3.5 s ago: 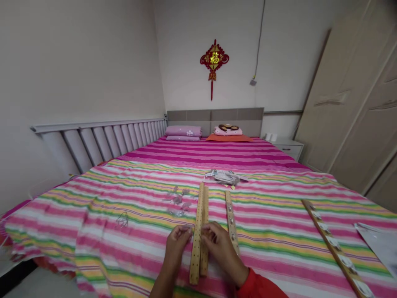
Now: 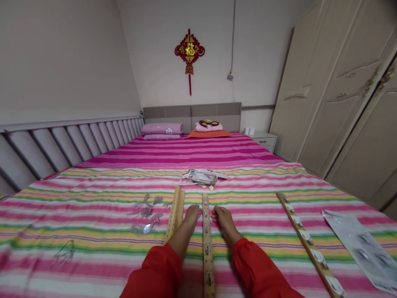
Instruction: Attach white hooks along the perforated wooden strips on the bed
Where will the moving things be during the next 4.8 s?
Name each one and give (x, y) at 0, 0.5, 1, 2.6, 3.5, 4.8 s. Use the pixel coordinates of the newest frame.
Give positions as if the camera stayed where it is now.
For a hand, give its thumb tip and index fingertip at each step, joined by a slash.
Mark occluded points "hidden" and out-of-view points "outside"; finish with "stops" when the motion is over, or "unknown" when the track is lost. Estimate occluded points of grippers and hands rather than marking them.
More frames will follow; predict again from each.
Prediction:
perforated wooden strip with hooks: (207, 237) (207, 237) (212, 284) hidden (301, 251) (297, 245)
perforated wooden strip: (180, 218) (180, 218) (180, 218) (180, 218) (180, 218) (175, 245)
left hand: (202, 202)/(201, 207) (208, 231)/(209, 238) (206, 256)/(208, 254) (199, 255)/(202, 249) (199, 255)/(202, 249) (176, 286)/(176, 276)
right hand: (214, 204)/(214, 212) (217, 236)/(214, 241) (223, 267)/(219, 257) unknown

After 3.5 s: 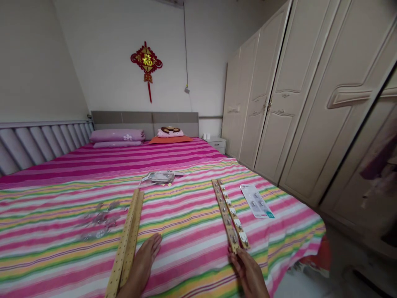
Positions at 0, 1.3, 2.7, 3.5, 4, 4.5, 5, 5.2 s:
perforated wooden strip: (134, 232) (132, 238) (156, 236) stops
clear adhesive hook: hidden hidden hidden hidden (96, 241) (142, 254) (159, 287) outside
left hand: (154, 238)/(158, 233) (130, 259)/(131, 256) (94, 263)/(97, 262) unknown
right hand: (239, 250)/(237, 248) (179, 291)/(180, 297) unknown

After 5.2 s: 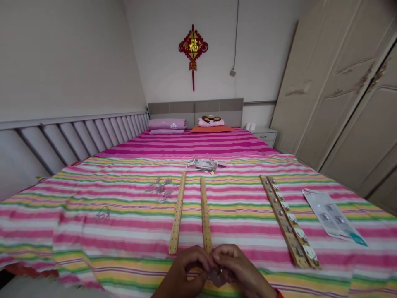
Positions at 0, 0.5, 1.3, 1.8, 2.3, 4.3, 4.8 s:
clear adhesive hook: (218, 274) (218, 279) (210, 248) (208, 245) (208, 248) stops
left hand: (205, 275)/(210, 274) (209, 272)/(211, 270) (205, 240)/(204, 242) (204, 238)/(203, 241) (203, 240)/(202, 242) (156, 202)/(157, 205) (156, 207)/(157, 207)
right hand: (212, 253)/(214, 264) (218, 278)/(213, 272) (215, 242)/(217, 248) (211, 240)/(213, 242) (211, 240)/(213, 244) (214, 229)/(216, 243) (214, 229)/(215, 243)

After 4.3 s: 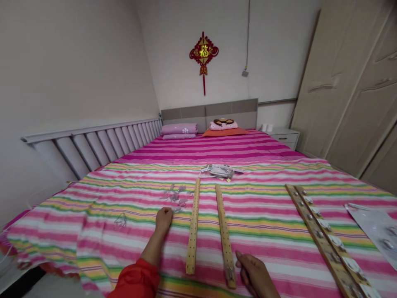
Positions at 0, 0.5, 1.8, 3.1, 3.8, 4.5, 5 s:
clear adhesive hook: (176, 209) (175, 217) (175, 220) (196, 230) (234, 279) (230, 246) (227, 243)
clear adhesive hook: hidden (174, 218) (174, 221) (184, 220) (179, 219) stops
clear adhesive hook: hidden hidden (172, 223) (183, 225) (178, 224) stops
left hand: (171, 211)/(172, 215) (172, 218)/(172, 217) (169, 226)/(167, 222) (178, 226)/(175, 223) (222, 273)/(224, 275) (228, 238)/(225, 236) (225, 237)/(222, 235)
right hand: (237, 248)/(239, 266) (236, 249)/(238, 265) (189, 225)/(185, 227) (195, 217)/(196, 227) (228, 257)/(229, 271) (235, 242)/(240, 249) (230, 237)/(234, 243)

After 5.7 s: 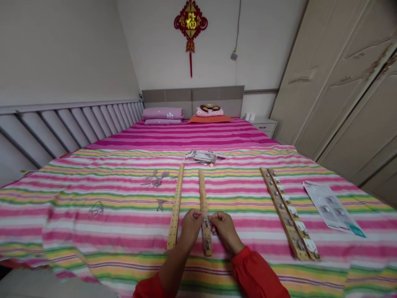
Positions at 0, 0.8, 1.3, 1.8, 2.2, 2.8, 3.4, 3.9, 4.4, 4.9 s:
clear adhesive hook: (161, 203) (161, 203) (160, 205) (159, 207) (160, 208) (158, 205) (165, 197) (176, 193) (192, 211) (197, 210)
left hand: (202, 216)/(201, 216) (201, 214)/(199, 215) (157, 210)/(157, 208) (158, 210)/(159, 210) (158, 212)/(159, 211) (154, 213)/(155, 211) (154, 211)/(156, 211) (154, 213)/(157, 204) (193, 215)/(194, 209) (194, 212)/(196, 212)

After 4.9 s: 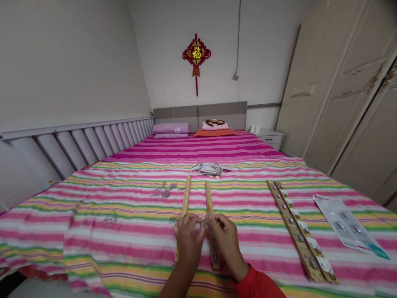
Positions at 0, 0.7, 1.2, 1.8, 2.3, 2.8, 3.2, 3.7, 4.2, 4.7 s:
clear adhesive hook: (205, 220) (206, 225) (212, 224) (212, 217) (212, 213) (211, 215) (212, 218) stops
left hand: (201, 222)/(203, 222) (204, 227)/(206, 227) (207, 227)/(208, 225) (212, 213)/(210, 214) (209, 213)/(209, 215) (208, 215)/(208, 216) (208, 214)/(208, 216) (208, 215)/(212, 211) (209, 215)/(212, 211) (197, 209)/(197, 204)
right hand: (211, 215)/(209, 220) (209, 224)/(210, 228) (216, 223)/(216, 229) (215, 209)/(220, 218) (213, 207)/(218, 217) (213, 208)/(219, 216) stops

